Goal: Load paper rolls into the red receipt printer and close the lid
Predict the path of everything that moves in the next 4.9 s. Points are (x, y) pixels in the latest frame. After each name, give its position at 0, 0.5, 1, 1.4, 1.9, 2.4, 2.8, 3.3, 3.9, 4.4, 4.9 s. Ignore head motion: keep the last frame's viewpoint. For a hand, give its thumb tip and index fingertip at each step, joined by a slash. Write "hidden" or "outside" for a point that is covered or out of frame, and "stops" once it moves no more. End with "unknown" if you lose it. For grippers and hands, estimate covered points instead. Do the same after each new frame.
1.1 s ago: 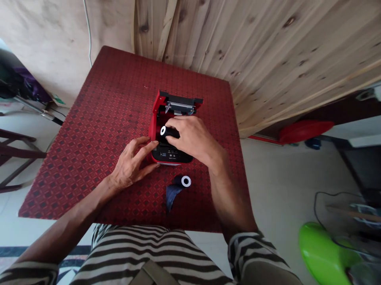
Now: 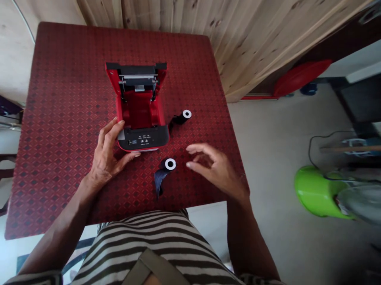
thicker black paper roll: (169, 165) (179, 165) (138, 117) (140, 123) stops
left hand: (140, 157)/(123, 122) (140, 156)/(122, 123) (140, 156)/(122, 123) (140, 156)/(122, 123) (125, 151)/(105, 109) (126, 103)/(130, 82) (138, 151)/(138, 120) (143, 156)/(138, 123) (130, 153)/(121, 132) (130, 151)/(123, 133) (132, 151)/(123, 136)
right hand: (186, 160)/(186, 148) (176, 169)/(172, 157) (145, 119)/(141, 120) (142, 118)/(140, 121) (147, 135)/(133, 124) (149, 135)/(143, 140) (151, 137)/(143, 137) (149, 144)/(141, 137) (166, 145)/(161, 140) (165, 145)/(158, 136) (165, 144)/(158, 135)

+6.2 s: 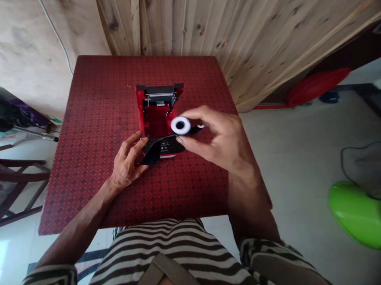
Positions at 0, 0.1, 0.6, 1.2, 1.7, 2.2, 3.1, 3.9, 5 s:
red receipt printer with black lid: (158, 121) (158, 121) (158, 121) (158, 121) (158, 121) (158, 121) (162, 129) stops
thinner black paper roll: (198, 127) (198, 127) (198, 127) (207, 126) (158, 126) (159, 129) (162, 131) stops
thicker black paper roll: (180, 127) (192, 155) (174, 177) stops
left hand: (153, 160)/(147, 139) (153, 159)/(147, 138) (152, 158)/(147, 137) (153, 158)/(148, 138) (154, 160)/(148, 139) (154, 160)/(148, 139) (153, 120)/(154, 98) (161, 164)/(159, 129) (151, 158)/(147, 141)
right hand: (177, 139)/(173, 127) (185, 164)/(181, 149) (178, 181)/(175, 167) (202, 135)/(205, 124) (164, 126)/(156, 129) (165, 124)/(157, 131) (170, 147)/(160, 151) (171, 148)/(164, 145) (179, 141)/(175, 143)

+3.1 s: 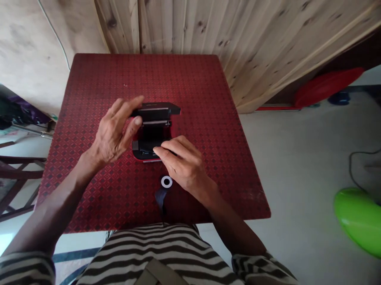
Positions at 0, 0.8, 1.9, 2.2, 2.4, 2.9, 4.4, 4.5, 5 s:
thinner black paper roll: (152, 136) (152, 136) (152, 136) (152, 136) (152, 136) (152, 136) (192, 140) stops
left hand: (142, 123)/(145, 100) (153, 168)/(150, 132) (143, 161)/(138, 144) (143, 160)/(138, 145) (143, 160)/(137, 146) (143, 160)/(137, 145) stops
right hand: (161, 151)/(151, 154) (162, 152)/(154, 149) (174, 143)/(170, 146) (174, 143)/(170, 146) (174, 143)/(170, 146) (179, 138)/(173, 137) (192, 147)/(196, 136) (198, 152)/(203, 144) (169, 185)/(160, 177)

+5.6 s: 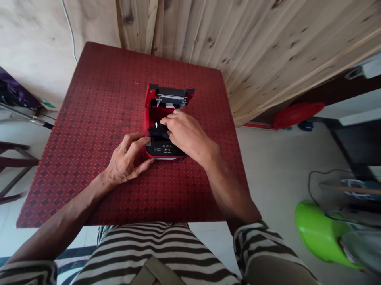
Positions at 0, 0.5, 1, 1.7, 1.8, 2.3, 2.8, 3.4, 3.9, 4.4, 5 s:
left hand: (152, 160)/(150, 138) (152, 160)/(150, 138) (161, 116)/(152, 80) (161, 164)/(165, 128) (161, 165)/(166, 128) (162, 162)/(166, 129) (153, 157)/(153, 139) (154, 158)/(154, 138) (152, 158)/(150, 142) (155, 157)/(152, 138) (154, 158)/(153, 138)
right hand: (167, 127)/(161, 130) (171, 128)/(155, 127) (172, 139)/(166, 146) (176, 148)/(166, 148) (176, 149)/(166, 149) (182, 152)/(178, 141) (176, 157)/(188, 138) (174, 157)/(193, 138) (174, 156)/(192, 138) (186, 153)/(190, 139) (162, 125)/(158, 127)

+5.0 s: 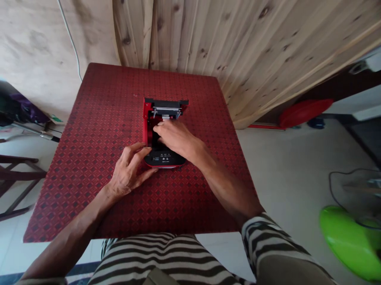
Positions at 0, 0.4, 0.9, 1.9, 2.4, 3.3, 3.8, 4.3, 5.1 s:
thinner black paper roll: (201, 149) (201, 149) (201, 149) (250, 164) (160, 136) (162, 140) stops
thicker black paper roll: (160, 136) (172, 135) (178, 186) stops
left hand: (154, 168)/(152, 148) (155, 168)/(151, 149) (155, 167)/(152, 148) (155, 167)/(152, 148) (156, 168)/(152, 149) (151, 120)/(141, 94) (160, 153)/(161, 136) (161, 177)/(163, 142) (156, 167)/(151, 148)
right hand: (162, 135)/(158, 136) (174, 141)/(170, 134) (178, 193)/(173, 182) (228, 165)/(229, 151) (163, 138)/(160, 137) (167, 150)/(163, 155) (169, 159)/(163, 162) (169, 159)/(162, 160) (177, 149)/(176, 149)

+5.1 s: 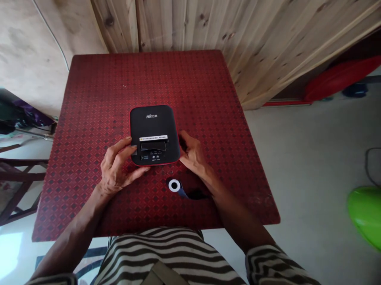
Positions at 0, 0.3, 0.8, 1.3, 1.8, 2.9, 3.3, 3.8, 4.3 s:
thinner black paper roll: (151, 136) (151, 136) (151, 136) (151, 136) (149, 131) (201, 140) (201, 142) (201, 142) hidden
thicker black paper roll: (174, 185) (174, 185) (174, 185) (174, 185) (174, 185) (174, 185) (174, 185) (166, 185) (151, 133)
left hand: (148, 166)/(138, 147) (148, 166)/(138, 147) (148, 168)/(136, 151) (148, 166)/(136, 149) (152, 168)/(136, 139) (148, 170)/(138, 144) stops
right hand: (172, 143)/(171, 144) (173, 143)/(174, 145) (172, 144)/(174, 145) (181, 136)/(177, 134) (151, 133)/(148, 133) (197, 145)/(201, 138) (206, 162)/(210, 163) (170, 191)/(163, 183) (158, 139)/(152, 136)

